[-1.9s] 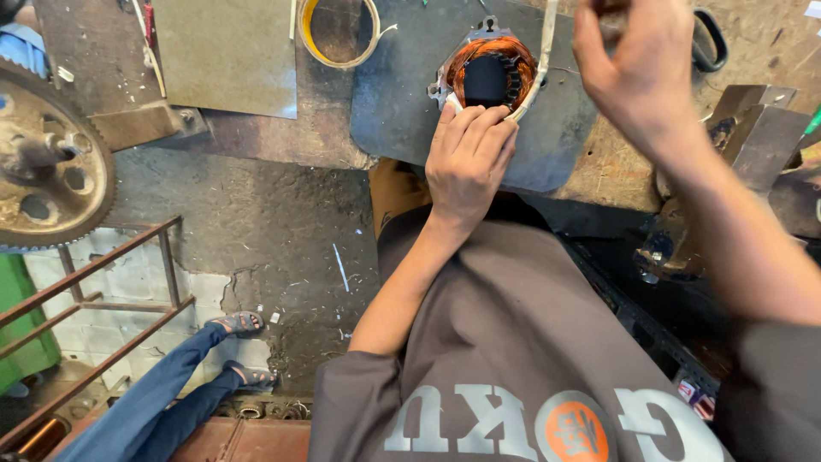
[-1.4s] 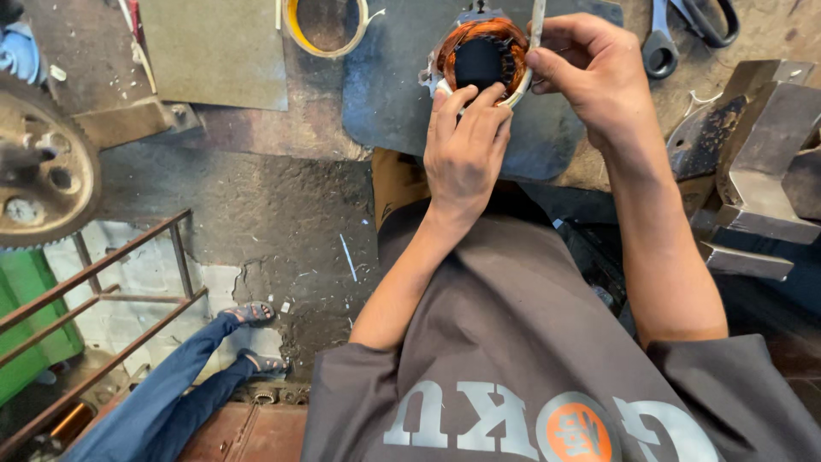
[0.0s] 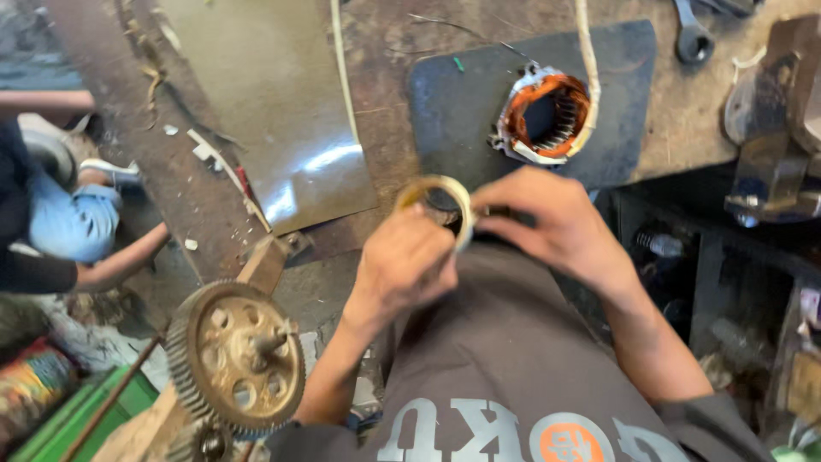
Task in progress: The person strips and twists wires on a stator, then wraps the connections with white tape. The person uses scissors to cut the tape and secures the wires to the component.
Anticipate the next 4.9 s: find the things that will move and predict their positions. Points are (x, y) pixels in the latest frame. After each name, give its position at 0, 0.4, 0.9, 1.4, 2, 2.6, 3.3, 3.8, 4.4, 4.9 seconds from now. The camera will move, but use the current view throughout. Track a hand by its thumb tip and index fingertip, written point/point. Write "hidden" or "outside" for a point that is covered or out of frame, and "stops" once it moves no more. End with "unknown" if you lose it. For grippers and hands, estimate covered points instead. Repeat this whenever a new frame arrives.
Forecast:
copper-wound stator with white lead: (545, 115) (545, 115) (545, 115) (545, 115) (545, 115) (545, 115) (545, 115) (545, 115) (546, 140) (545, 133)
white tape roll with yellow core: (434, 213) (455, 231) (495, 238) (538, 245) (435, 194) (440, 181) stops
strip of white tape: hidden (515, 251) (569, 249) (620, 247) (600, 244) (609, 212) (603, 168) (584, 170) (584, 164) (585, 162)
left hand: (448, 250)/(447, 242) (493, 253)/(481, 223) (553, 255)/(527, 234) (582, 266)/(579, 253) (481, 196)/(480, 186) (604, 243)/(563, 186) (581, 179)/(576, 172) (559, 175)/(549, 170) (576, 175)/(566, 171) (569, 170)/(570, 151)
right hand: (486, 227)/(481, 202) (544, 265)/(544, 257) (594, 254)/(609, 255) (600, 272)/(646, 204) (606, 237)/(606, 229) (609, 216)/(610, 178) (630, 154)/(625, 152) (618, 147)/(616, 144) (606, 150)/(608, 143) (615, 152)/(620, 137)

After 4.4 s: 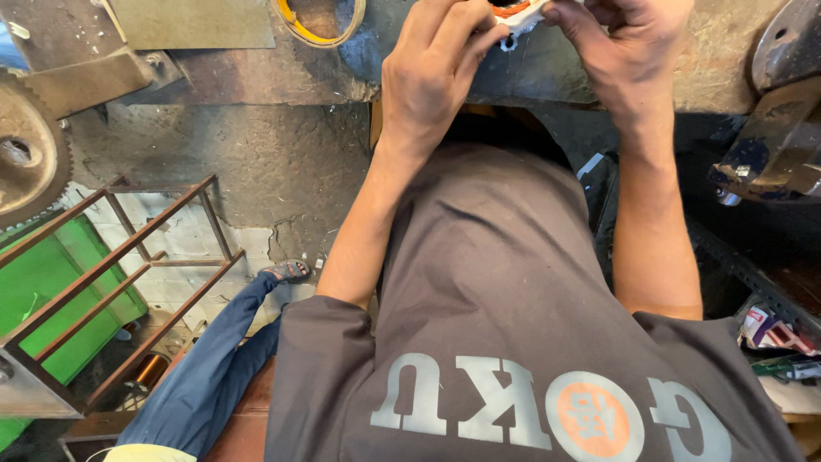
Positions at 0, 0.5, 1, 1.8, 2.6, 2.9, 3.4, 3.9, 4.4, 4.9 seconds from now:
copper-wound stator with white lead: (513, 10) outside outside outside outside outside outside stops
strip of white tape: (521, 19) (520, 15) (526, 3) (510, 13) outside outside outside (551, 2) outside outside
left hand: (502, 30)/(483, 12) (498, 24)/outside (497, 17)/outside (494, 9)/outside (523, 5)/outside (540, 4)/outside (544, 6)/outside (541, 8)/outside (538, 7)/outside (534, 3)/outside

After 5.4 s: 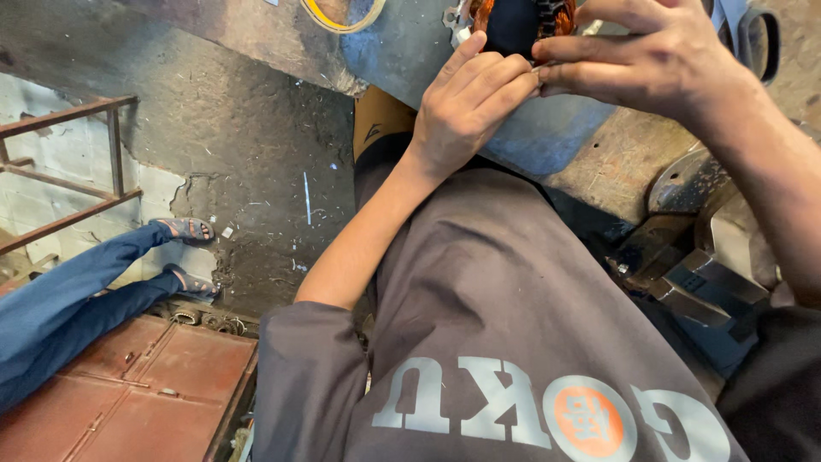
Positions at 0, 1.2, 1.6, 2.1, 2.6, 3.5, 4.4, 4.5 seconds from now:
copper-wound stator with white lead: (516, 22) outside (551, 5) (550, 53) stops
white tape roll with yellow core: (343, 6) (343, 6) outside (354, 98) (387, 113) (435, 159) (388, 11) (390, 33)
strip of white tape: hidden (512, 54) (517, 50) (512, 100) stops
strip of white tape: hidden hidden hidden hidden (443, 166) hidden (554, 156) (550, 159)
left hand: (525, 87)/(534, 69) (494, 81)/outside (401, 44)/outside (356, 161)/(363, 120) (413, 166)/(427, 123) (473, 213)/(479, 196) (442, 61)/outside (463, 97)/outside
right hand: (564, 76)/(556, 68) (563, 66)/(548, 32) (493, 84)/outside (395, 142)/(404, 117) (465, 182)/(471, 170) (482, 218)/(492, 200) (545, 172)/(555, 147) (538, 174)/(552, 141)

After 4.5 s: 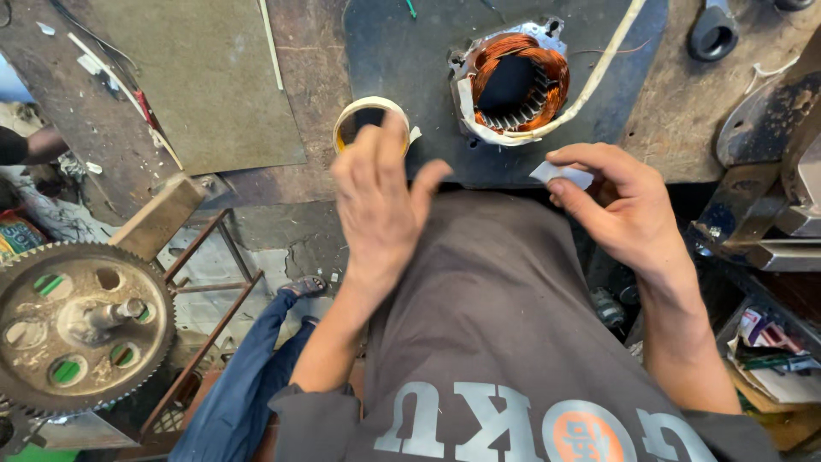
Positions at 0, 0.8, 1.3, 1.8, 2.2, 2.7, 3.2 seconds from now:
strip of white tape: (559, 175) (539, 150) (529, 146) (527, 148) (527, 147) stops
left hand: (453, 170)/(409, 112) (516, 160)/(512, 146) (512, 156)/(492, 140) (510, 152)/(492, 140) (498, 155)/(520, 130) (509, 154)/(520, 134) (525, 149)/(526, 126)
right hand: (554, 191)/(554, 158) (562, 150)/(568, 125) (558, 143)/(572, 126) (551, 143)/(578, 127) (557, 146)/(543, 142) (557, 140)/(552, 130) (544, 146)/(546, 131)

